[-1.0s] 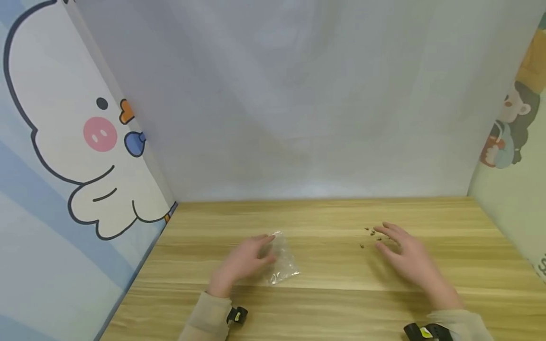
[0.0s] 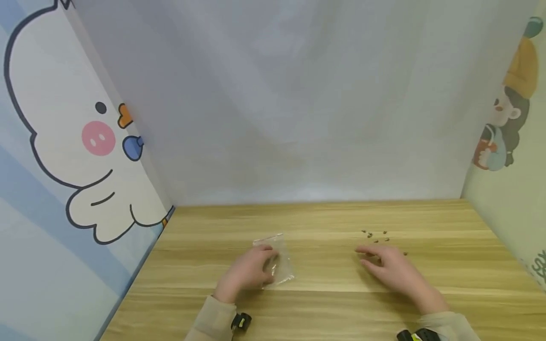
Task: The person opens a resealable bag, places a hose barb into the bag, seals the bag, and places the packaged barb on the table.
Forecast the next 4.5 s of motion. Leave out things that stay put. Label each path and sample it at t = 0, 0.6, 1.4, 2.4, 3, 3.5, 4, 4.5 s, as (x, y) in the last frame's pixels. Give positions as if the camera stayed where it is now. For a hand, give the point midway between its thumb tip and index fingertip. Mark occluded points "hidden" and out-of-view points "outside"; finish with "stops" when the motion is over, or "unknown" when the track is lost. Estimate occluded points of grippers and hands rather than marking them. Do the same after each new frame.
small clear resealable bag: (276, 260) (280, 262) (298, 268) (309, 273) stops
left hand: (272, 261) (275, 263) (295, 270) (301, 271) (296, 268) (307, 265) stops
right hand: (349, 251) (344, 255) (327, 256) (324, 266) (324, 266) (324, 267) (324, 268) (318, 266)

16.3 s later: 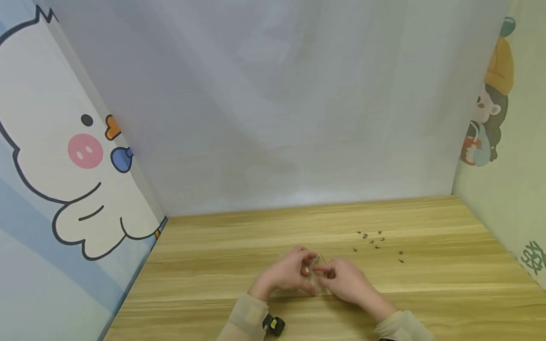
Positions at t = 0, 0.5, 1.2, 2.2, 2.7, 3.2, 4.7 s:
right hand: (308, 270) (306, 273) (303, 276) (326, 260) (361, 245) (385, 237) (389, 255)

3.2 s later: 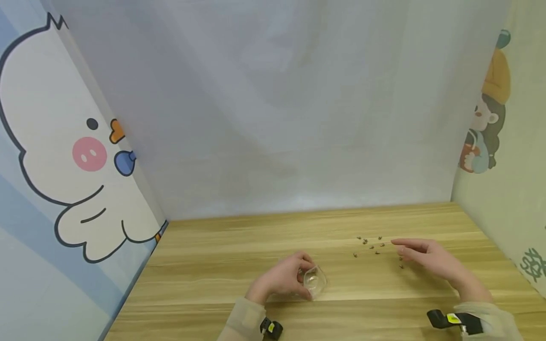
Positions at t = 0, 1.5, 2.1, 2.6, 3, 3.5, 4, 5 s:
small dark hose barb: (402, 267) (400, 265) (400, 264) (400, 265) (398, 264) (395, 264) (376, 265) (321, 278)
right hand: (385, 241) (389, 260) (389, 260) (389, 261) (388, 261) (385, 260) (367, 262) (316, 274)

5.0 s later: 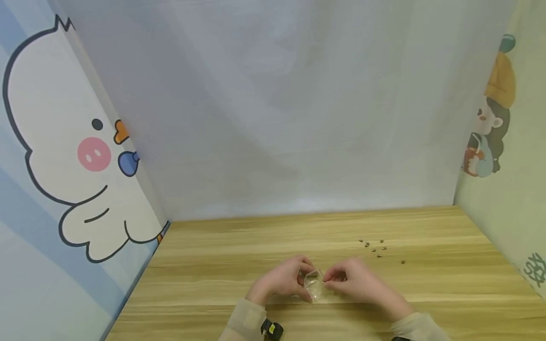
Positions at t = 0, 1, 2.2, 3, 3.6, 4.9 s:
right hand: (318, 277) (313, 279) (340, 261) (377, 254) (391, 251) (390, 256)

